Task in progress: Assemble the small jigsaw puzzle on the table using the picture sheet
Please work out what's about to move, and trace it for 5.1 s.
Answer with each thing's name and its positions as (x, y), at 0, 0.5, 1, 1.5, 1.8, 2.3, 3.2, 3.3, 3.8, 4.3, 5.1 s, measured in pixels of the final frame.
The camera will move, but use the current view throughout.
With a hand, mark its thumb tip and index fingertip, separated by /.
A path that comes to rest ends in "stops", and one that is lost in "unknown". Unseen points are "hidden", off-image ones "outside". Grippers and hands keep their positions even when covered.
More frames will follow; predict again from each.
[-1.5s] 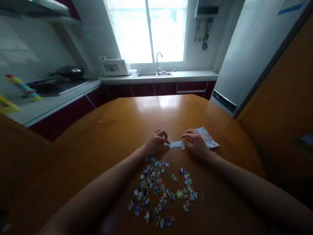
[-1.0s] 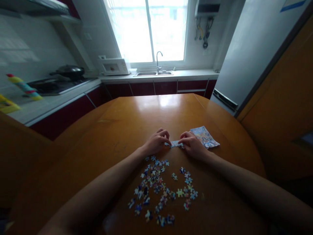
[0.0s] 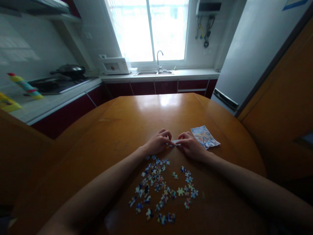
left hand: (170, 143)/(176, 146) (168, 142)/(175, 144) (166, 140)/(175, 142) (166, 141)/(175, 143) (166, 141)/(175, 143) (166, 141)/(174, 142) (166, 141)/(175, 144) (166, 141)/(175, 145) (164, 139)/(171, 143) (164, 136)/(167, 140) (165, 136)/(168, 140)
right hand: (180, 144)/(175, 145) (183, 143)/(176, 143) (185, 142)/(177, 142) (183, 142)/(179, 144) (183, 142)/(179, 144) (185, 141)/(180, 141) (186, 140)/(181, 142) (186, 141)/(182, 144) (186, 139)/(182, 141) (182, 145)/(176, 144) (171, 198)/(173, 195)

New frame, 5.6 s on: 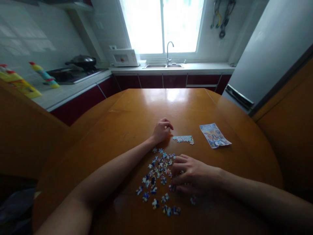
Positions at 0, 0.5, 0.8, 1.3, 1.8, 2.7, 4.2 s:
left hand: (168, 127)/(173, 130) (168, 127)/(173, 130) (168, 128)/(173, 130) (168, 128)/(173, 130) (169, 128)/(173, 131) (170, 128)/(175, 131) (175, 141)/(177, 142)
right hand: (178, 191)/(176, 189) (186, 147)/(181, 148) (192, 135)/(190, 138) (192, 135)/(190, 139) (182, 153)/(178, 153) (182, 151)/(179, 153) (193, 132)/(190, 133)

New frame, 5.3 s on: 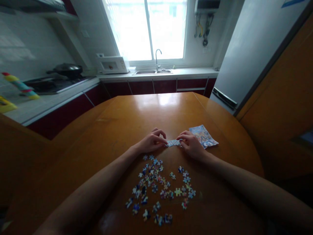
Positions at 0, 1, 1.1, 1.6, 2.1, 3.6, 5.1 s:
left hand: (166, 146)/(168, 145) (167, 147)/(169, 146) (167, 146)/(169, 145) (167, 145)/(169, 143) (165, 141)/(171, 141) (168, 145)/(171, 142) (166, 139)/(171, 136)

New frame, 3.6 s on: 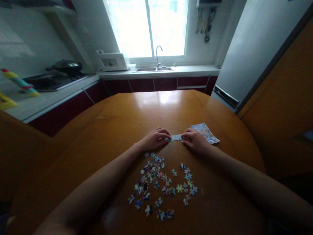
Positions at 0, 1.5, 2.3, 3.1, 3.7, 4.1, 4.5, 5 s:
dark blue and white jigsaw piece: (182, 166) (182, 166) (182, 166) (182, 166) (183, 167) (179, 162) stops
left hand: (169, 142)/(172, 140) (168, 136)/(172, 133) stops
right hand: (183, 141)/(181, 139) (184, 140)/(181, 138) (184, 140)/(181, 138) (197, 189)/(195, 192) (191, 191)/(194, 192) (191, 173)/(192, 175) (195, 171)/(195, 171) (195, 172)/(195, 173)

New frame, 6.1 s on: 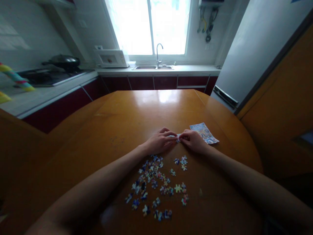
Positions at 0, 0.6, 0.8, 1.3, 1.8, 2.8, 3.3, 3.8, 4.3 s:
left hand: (174, 144)/(180, 141) (174, 145)/(178, 144) (174, 145)/(178, 143) (173, 145)/(178, 143) (174, 144)/(178, 141) (170, 135)/(175, 132) (164, 127)/(167, 127) stops
right hand: (181, 139)/(179, 140) (184, 140)/(179, 141) (184, 140)/(179, 141) (184, 140)/(179, 142) (183, 140)/(179, 142) (185, 136)/(180, 136) (188, 164)/(190, 164) (189, 163)/(188, 165) (189, 162)/(188, 166)

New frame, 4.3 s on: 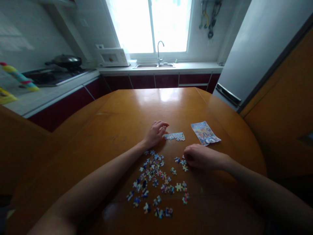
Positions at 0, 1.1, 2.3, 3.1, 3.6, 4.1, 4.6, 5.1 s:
blue and white jigsaw piece: (183, 162) (181, 157) (171, 140) stops
left hand: (166, 126)/(168, 127) (166, 128)/(169, 127) (170, 136)/(170, 136) (172, 138)/(169, 136) (170, 134)/(169, 136) (171, 137)/(170, 135) (172, 138)/(170, 135) (154, 146)/(156, 145)
right hand: (191, 161)/(189, 164) (186, 156)/(185, 159) (173, 140)/(172, 142) (174, 140)/(173, 143) (177, 135)/(173, 136) (180, 133)/(175, 135) (175, 139)/(172, 142) (182, 129)/(177, 132)

